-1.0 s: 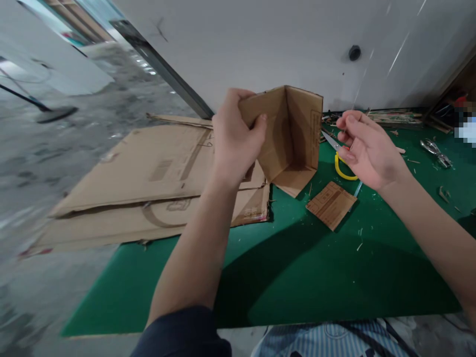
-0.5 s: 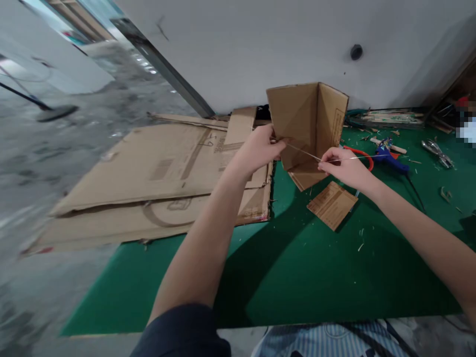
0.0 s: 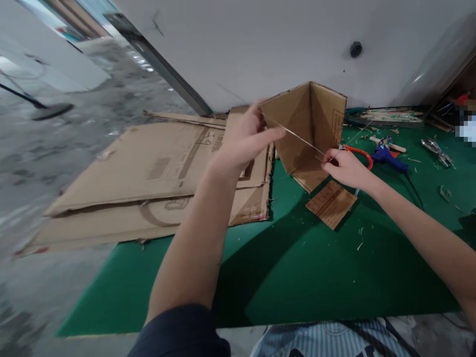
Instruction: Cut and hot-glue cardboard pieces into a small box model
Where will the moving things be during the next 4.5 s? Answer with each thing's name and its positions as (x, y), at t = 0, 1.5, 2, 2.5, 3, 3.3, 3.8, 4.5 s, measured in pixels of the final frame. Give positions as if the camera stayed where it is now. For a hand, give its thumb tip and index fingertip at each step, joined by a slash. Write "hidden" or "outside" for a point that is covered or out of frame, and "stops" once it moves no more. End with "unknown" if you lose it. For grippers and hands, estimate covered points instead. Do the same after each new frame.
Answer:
partly assembled cardboard box: (307, 133) (314, 129) (314, 129) (314, 129) (308, 122) (294, 109) stops
thin pale strand: (301, 139) (254, 91) (278, 98) (297, 118) (284, 136) (306, 95) (313, 106) (293, 107)
left hand: (288, 133)/(285, 109) (311, 137)/(298, 140) (319, 159)/(311, 159) (277, 136)/(263, 140) (281, 129)/(277, 137) (281, 129)/(276, 137) unknown
right hand: (323, 166)/(326, 169) (307, 186)/(319, 194) (311, 173)/(311, 176) (331, 187)/(333, 191) (319, 175)/(317, 181) (318, 162)/(317, 162) (321, 172)/(320, 169) (315, 156)/(310, 157)

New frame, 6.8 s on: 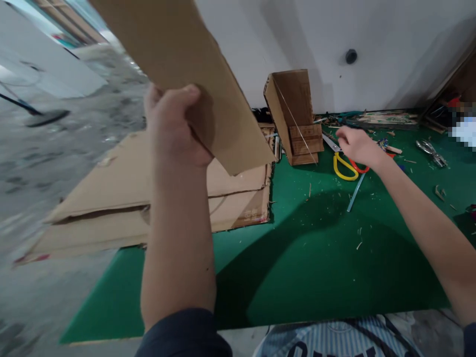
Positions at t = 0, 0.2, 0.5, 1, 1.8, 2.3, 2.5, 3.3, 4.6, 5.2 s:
long cardboard strip: (190, 64) (232, 73) (316, 91) (303, 143) (277, 99) (261, 81) (263, 83) (262, 193) (230, 67) (188, 64)
scissors with red and yellow handles: (341, 157) (340, 155) (339, 154) (355, 148) (360, 133) (325, 164) (325, 162) (361, 130) hidden (337, 155)
left hand: (200, 98)/(186, 85) (246, 104)/(232, 90) (290, 138)/(281, 122) (281, 158)/(275, 152) (280, 126)/(270, 109) (278, 112)/(272, 111) (281, 116)/(270, 110) (283, 179)/(302, 160) (291, 119)/(290, 117) (268, 113)/(251, 105)
right hand: (338, 141)/(335, 137) (347, 166)/(347, 160) (349, 170)/(349, 156) (347, 154)/(355, 138) (346, 144)/(350, 122) (316, 197)/(324, 147) (317, 193)/(324, 151) (344, 151)/(346, 123) unknown

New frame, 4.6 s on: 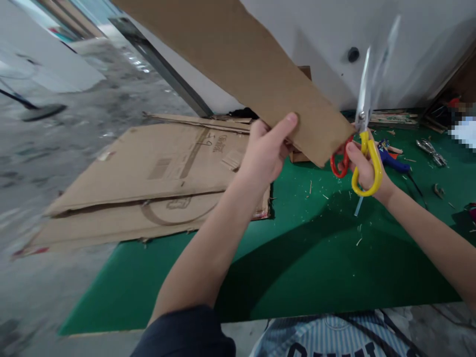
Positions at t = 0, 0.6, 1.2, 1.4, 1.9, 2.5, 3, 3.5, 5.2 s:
long cardboard strip: (238, 61) (195, 57) (213, 60) (214, 58) (222, 62) (225, 64) (241, 62) (255, 61) (270, 63)
left hand: (295, 115)/(293, 114) (271, 109)/(255, 102) (279, 115)/(267, 105) (279, 114)/(265, 104) (280, 115)/(273, 106) (284, 115)/(269, 99) (301, 124)/(290, 110) (312, 128)/(285, 104) (318, 136)/(294, 101)

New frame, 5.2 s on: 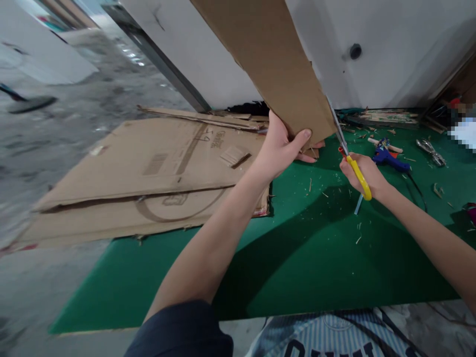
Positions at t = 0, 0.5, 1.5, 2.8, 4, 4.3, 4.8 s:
long cardboard strip: (271, 55) (277, 56) (287, 58) (286, 73) (204, 71) (219, 55) (230, 54)
scissors with red and yellow handles: (347, 154) (348, 153) (349, 154) (355, 146) (346, 154) stops
left hand: (319, 132)/(294, 96) (320, 137)/(301, 106) (323, 141)/(308, 113) (309, 135)/(296, 114) (207, 83)/(192, 69) (285, 107)/(255, 77) (291, 109)/(261, 80)
right hand: (334, 163)/(345, 172) (334, 163)/(345, 172) (335, 159)/(345, 168) (348, 152)/(342, 162) (337, 166)/(346, 169) (338, 165)/(347, 170) (336, 166)/(350, 172)

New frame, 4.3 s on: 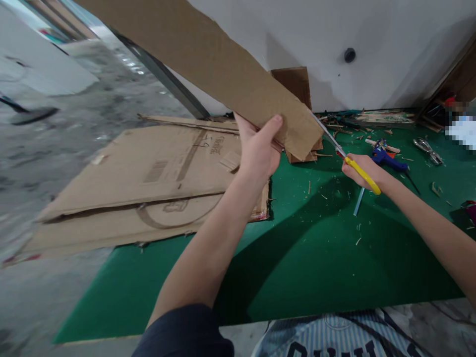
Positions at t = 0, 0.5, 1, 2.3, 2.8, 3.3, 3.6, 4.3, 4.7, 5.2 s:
long cardboard strip: (216, 65) (226, 64) (229, 65) (234, 65) (247, 68) (262, 74) (267, 74) (276, 77) (279, 77) (286, 79)
left hand: (281, 113)/(251, 84) (287, 114)/(257, 86) (286, 116)/(263, 93) (285, 121)/(262, 89) (291, 130)/(267, 88) (301, 134)/(276, 89) (305, 137)/(286, 98) (310, 144)/(296, 111) (313, 146)/(300, 114) (317, 149)/(305, 121)
right hand: (336, 167)/(346, 172) (335, 168)/(348, 173) (334, 168)/(347, 172) (337, 165)/(351, 174) (336, 165)/(350, 174) (336, 165)/(350, 175) (337, 168)/(349, 176) (338, 162)/(350, 177) stops

